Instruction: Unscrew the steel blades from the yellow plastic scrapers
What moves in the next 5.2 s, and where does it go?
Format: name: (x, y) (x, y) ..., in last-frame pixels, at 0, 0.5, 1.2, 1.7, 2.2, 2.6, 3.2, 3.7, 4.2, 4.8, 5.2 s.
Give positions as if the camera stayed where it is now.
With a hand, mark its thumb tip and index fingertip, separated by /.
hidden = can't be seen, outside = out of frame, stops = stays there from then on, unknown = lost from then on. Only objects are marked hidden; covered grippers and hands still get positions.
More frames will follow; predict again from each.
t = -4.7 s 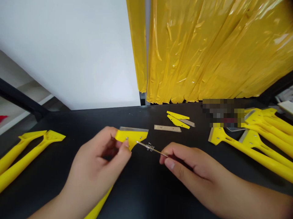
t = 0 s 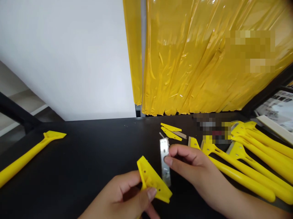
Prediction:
small screwdriver with red and dark handle: (168, 142) (164, 157) (161, 162) (161, 162) (161, 166) (161, 165) (165, 156) (176, 139) (175, 144) (167, 148) (161, 158)
yellow plastic scraper handle: hidden (135, 210) (135, 217) (133, 215) (122, 208) (130, 218) (127, 212) (124, 212) (125, 214) (125, 216) outside
steel scraper blade: (165, 162) (161, 180) (159, 184) (159, 178) (153, 185) (154, 180) (149, 174) (148, 174) (150, 176) (151, 179) (150, 183)
yellow plastic clamp plate: (171, 134) (171, 134) (171, 134) (171, 134) (171, 134) (171, 134) (171, 134) (169, 146) (168, 159) (164, 170) (157, 181)
right hand: (163, 160)/(169, 168) (159, 178)/(165, 185) (157, 185)/(165, 190) (157, 180)/(165, 180) (159, 187)/(165, 191) (156, 185)/(163, 191) (162, 171)/(160, 178) (172, 150)/(169, 147) (171, 165)/(173, 159) (163, 166)/(171, 174) (152, 180)/(164, 181)

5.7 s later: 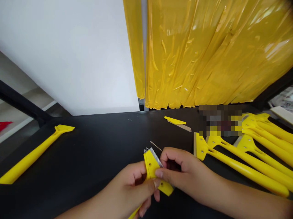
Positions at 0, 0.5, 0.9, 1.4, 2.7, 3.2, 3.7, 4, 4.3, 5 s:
small screwdriver with red and dark handle: (163, 151) (165, 157) (170, 144) (167, 147) (160, 145) (164, 140) (170, 158) (172, 161) (170, 163) (179, 133)
yellow plastic scraper handle: (136, 210) (132, 206) (127, 190) (135, 199) (119, 188) (125, 195) (126, 207) (125, 203) (125, 205) (121, 189)
steel scraper blade: (162, 167) (159, 164) (154, 146) (151, 152) (133, 137) (142, 144) (145, 150) (142, 146) (143, 147) (136, 142)
yellow plastic clamp plate: (157, 173) (155, 173) (154, 156) (150, 162) (129, 146) (140, 154) (141, 163) (139, 158) (139, 158) (133, 150)
left hand: (163, 178)/(159, 189) (143, 179)/(160, 157) (152, 162)/(136, 135) (151, 158)/(150, 182) (138, 144)/(136, 167) (146, 152)/(140, 176) (146, 157)/(145, 187) (144, 155)/(144, 180) (145, 155)/(145, 176) (137, 150)/(136, 172)
right hand: (155, 174)/(165, 175) (158, 182)/(166, 187) (163, 158)/(168, 165) (161, 160)/(165, 169) (166, 158)/(152, 150) (164, 151)/(161, 152) (161, 156)/(165, 161) (167, 157)/(164, 161) (166, 159)/(168, 168) (179, 141)/(171, 134)

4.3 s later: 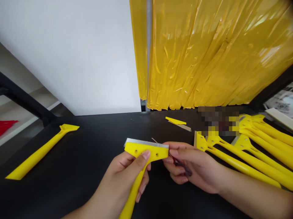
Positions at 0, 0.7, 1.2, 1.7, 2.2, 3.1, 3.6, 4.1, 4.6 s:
small screwdriver with red and dark handle: (173, 158) (180, 131) (183, 129) (177, 138) (176, 138) (183, 146) (182, 148) (175, 160) (175, 163)
yellow plastic scraper handle: (133, 194) (128, 181) (128, 176) (127, 177) (127, 176) (130, 183) (130, 183) (130, 185) (126, 181)
steel scraper blade: (147, 143) (141, 139) (140, 138) (140, 137) (140, 137) (147, 146) (147, 145) (143, 143) (138, 140)
yellow plastic clamp plate: (146, 151) (139, 146) (139, 144) (139, 143) (139, 143) (145, 152) (145, 152) (142, 150) (136, 147)
small steel screw: hidden hidden hidden (158, 148) (158, 147) (153, 153) (153, 153) (150, 151) (147, 149)
left hand: (149, 150)/(150, 170) (142, 146)/(141, 167) (142, 143)/(140, 161) (142, 144)/(140, 161) (142, 144)/(140, 161) (147, 147)/(145, 167) (147, 148)/(145, 167) (150, 153)/(139, 178) (147, 151)/(139, 180)
right hand: (169, 153)/(171, 162) (180, 139)/(172, 133) (181, 132)/(180, 130) (175, 134)/(177, 140) (175, 135)/(177, 141) (183, 144)/(182, 146) (183, 148)/(181, 150) (187, 165)/(175, 168) (181, 165)/(179, 168)

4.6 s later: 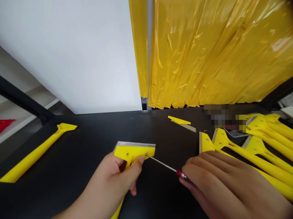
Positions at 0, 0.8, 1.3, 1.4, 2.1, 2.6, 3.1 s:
small screwdriver with red and dark handle: (179, 173) (178, 166) (178, 167) (176, 163) (177, 165) (175, 167) (183, 152)
yellow plastic scraper handle: (123, 193) (124, 194) (123, 193) (123, 193) (123, 194) (122, 194) (125, 185)
steel scraper blade: (136, 144) (139, 145) (139, 144) (138, 144) (139, 144) (139, 144) (138, 137)
yellow plastic clamp plate: (135, 152) (137, 153) (137, 152) (136, 151) (137, 152) (137, 151) (137, 144)
small steel screw: (146, 155) (148, 156) (147, 154) (147, 154) (147, 154) (147, 154) (147, 146)
left hand: (147, 157)/(137, 191) (149, 157)/(140, 185) (147, 156)/(140, 183) (147, 156)/(140, 182) (147, 156)/(141, 181) (146, 156)/(142, 180) (144, 145)/(143, 160)
right hand: (187, 176)/(184, 179) (184, 172)/(188, 178) (183, 168)/(186, 173) (184, 168)/(185, 171) (184, 166)/(188, 177) (181, 172)/(185, 182) (184, 158)/(184, 155)

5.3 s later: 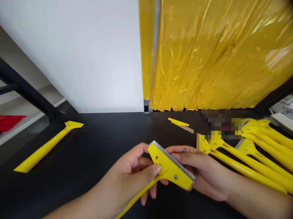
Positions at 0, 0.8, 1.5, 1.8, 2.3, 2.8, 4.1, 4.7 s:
small screwdriver with red and dark handle: hidden (183, 151) (173, 151) (174, 151) (178, 149) (180, 150) stops
yellow plastic scraper handle: (140, 193) (128, 163) (127, 163) (127, 163) (126, 164) (126, 163) (126, 164) (126, 170)
steel scraper blade: (174, 160) (148, 128) (147, 128) (148, 128) (146, 128) (146, 128) (147, 128) (150, 134)
yellow plastic clamp plate: (169, 168) (146, 134) (146, 135) (146, 134) (145, 134) (145, 134) (145, 135) (148, 140)
small steel screw: (176, 177) (153, 138) (153, 139) (153, 138) (152, 138) (152, 138) (152, 138) (154, 144)
left hand: (166, 163)/(163, 162) (141, 133)/(140, 139) (140, 133)/(138, 141) (140, 133)/(138, 141) (140, 133)/(137, 140) (140, 133)/(138, 139) (140, 132)/(138, 139) (145, 137)/(143, 144)

